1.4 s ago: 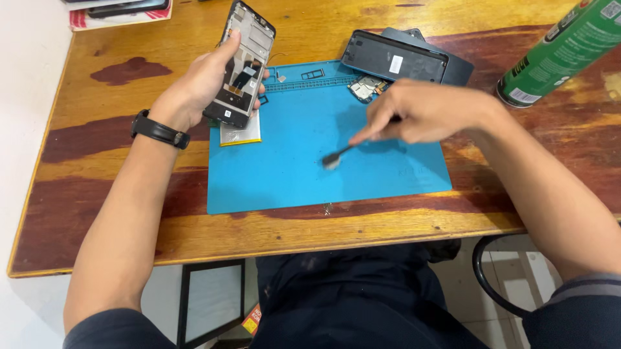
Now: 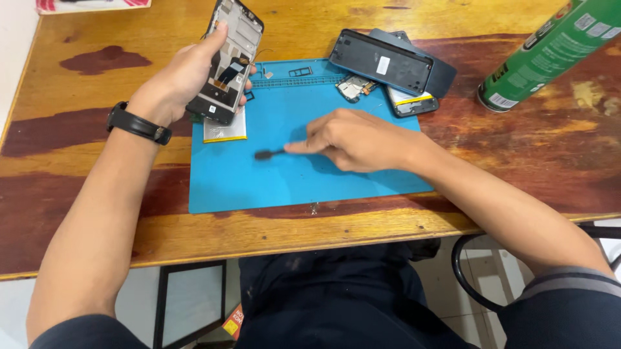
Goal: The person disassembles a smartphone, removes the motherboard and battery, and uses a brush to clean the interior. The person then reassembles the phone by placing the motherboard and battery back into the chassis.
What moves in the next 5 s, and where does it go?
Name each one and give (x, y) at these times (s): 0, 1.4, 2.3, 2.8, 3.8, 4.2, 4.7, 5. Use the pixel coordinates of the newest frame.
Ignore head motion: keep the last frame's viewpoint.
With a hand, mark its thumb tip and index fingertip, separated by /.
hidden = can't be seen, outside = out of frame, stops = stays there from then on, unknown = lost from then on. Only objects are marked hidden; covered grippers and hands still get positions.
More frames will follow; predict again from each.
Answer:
black cleaning brush: (296, 149) (321, 142) (349, 150) (335, 171) (323, 141) (349, 128) (374, 129) (356, 160)
right hand: (335, 149)/(286, 151) (339, 147)/(305, 142) (368, 153)/(342, 152) (351, 173)/(329, 174) (341, 149)/(312, 142) (360, 137)/(337, 128) (387, 136)/(370, 131) (368, 164)/(346, 164)

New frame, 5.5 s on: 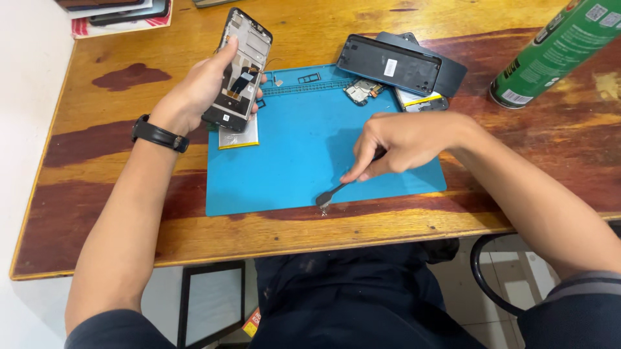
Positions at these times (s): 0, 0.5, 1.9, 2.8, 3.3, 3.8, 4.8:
black cleaning brush: (349, 178) (344, 179) (368, 148) (355, 166) (350, 172) (342, 164) (348, 158)
right hand: (366, 184)/(346, 185) (360, 182)/(336, 182) (370, 149)/(387, 141) (356, 169)/(370, 163) (353, 172)/(367, 165) (343, 163)/(360, 158) (348, 158)/(366, 150)

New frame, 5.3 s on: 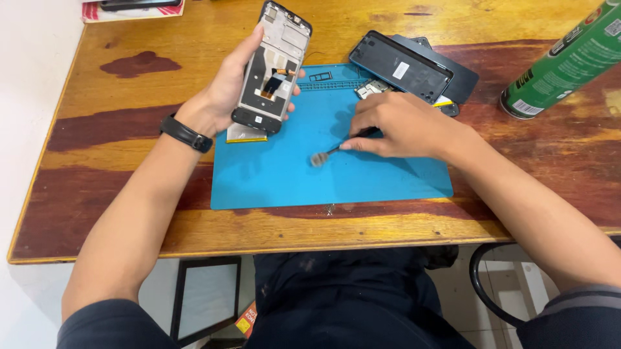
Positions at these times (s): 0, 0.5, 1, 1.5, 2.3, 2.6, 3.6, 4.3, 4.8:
open smartphone chassis: (273, 68) (289, 78) (304, 86) (307, 90) (308, 94) (316, 95) (330, 98) (327, 105) (333, 114)
phone motherboard: (372, 89) (372, 89) (376, 91) (383, 63) (381, 36) (374, 53) (342, 77) (335, 83) (340, 95)
left hand: (255, 25)/(302, 67) (282, 53)/(312, 64) (311, 94)/(322, 74) (314, 93)/(319, 83) (321, 91)/(317, 64) (343, 104)/(307, 30) (349, 138)/(328, 42) (348, 122)/(331, 64) (344, 116)/(336, 81)
right hand: (349, 150)/(360, 137) (403, 95)/(388, 76) (383, 108)/(373, 78) (376, 75)/(386, 63) (396, 46)/(406, 0) (383, 59)/(395, 47) (358, 87)/(369, 61) (349, 99)/(365, 83) (343, 105)/(373, 70)

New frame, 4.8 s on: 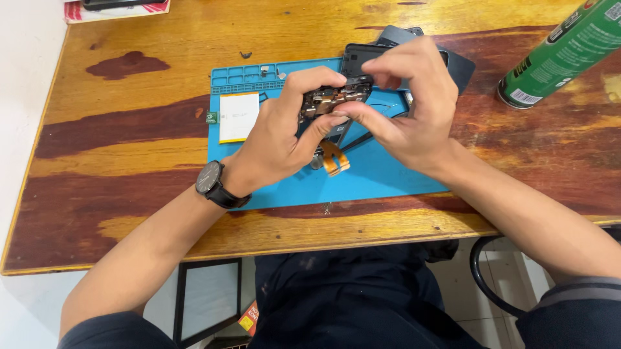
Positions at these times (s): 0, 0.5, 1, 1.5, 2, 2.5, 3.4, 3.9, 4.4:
open smartphone chassis: (328, 116) (317, 110) (316, 110) (316, 116) (322, 100) (312, 113) (314, 119) stops
phone motherboard: (335, 99) (319, 82) (317, 86) (312, 78) (307, 57) (292, 72) stops
left hand: (340, 118)/(331, 81) (322, 94)/(310, 63) (328, 100)/(310, 59) (325, 88)/(307, 61) (297, 59)/(306, 21) (313, 73)/(319, 68) (317, 73)/(321, 67) (313, 72)/(319, 69) (312, 71)/(316, 68)
right hand: (339, 106)/(369, 70) (345, 93)/(358, 57) (345, 94)/(362, 61) (347, 88)/(351, 75) (342, 89)/(344, 54) (333, 111)/(340, 64) (344, 101)/(338, 67) (343, 103)/(350, 77) (342, 105)/(338, 84)

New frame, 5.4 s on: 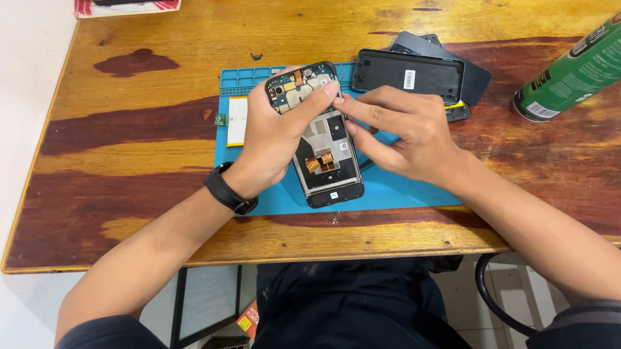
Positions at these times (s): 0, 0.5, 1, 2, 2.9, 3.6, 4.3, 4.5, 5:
open smartphone chassis: (315, 135) (316, 135) (315, 136) (313, 136) (324, 148) stops
phone motherboard: (303, 89) (305, 87) (305, 89) (303, 91) (323, 110) stops
left hand: (329, 89)/(325, 82) (325, 104)/(319, 60) (327, 93)/(319, 65) (330, 97)/(314, 63) (351, 118)/(331, 82) (354, 118)/(334, 85) stops
right hand: (353, 125)/(337, 100) (361, 117)/(337, 101) (360, 119)/(336, 103) (363, 120)/(335, 109) (366, 108)/(363, 102) (368, 106)/(365, 101) (370, 109)/(365, 104) (370, 108)/(366, 104) (371, 107)/(367, 111)

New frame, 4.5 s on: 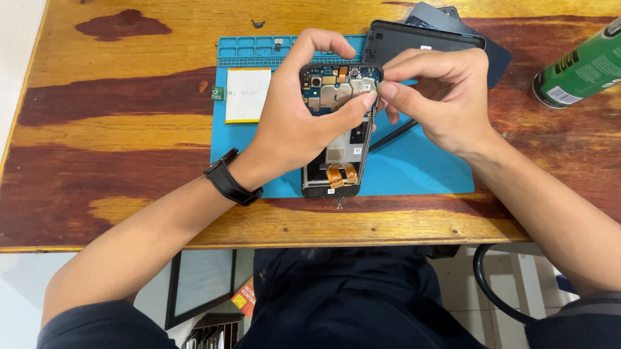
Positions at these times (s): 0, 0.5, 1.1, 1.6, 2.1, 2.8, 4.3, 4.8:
left hand: (369, 100)/(347, 65) (369, 99)/(347, 63) (368, 101)/(346, 67) (365, 101)/(345, 61) (363, 91)/(342, 58) (366, 102)/(344, 60) (366, 99)/(341, 55) (363, 95)/(339, 52)

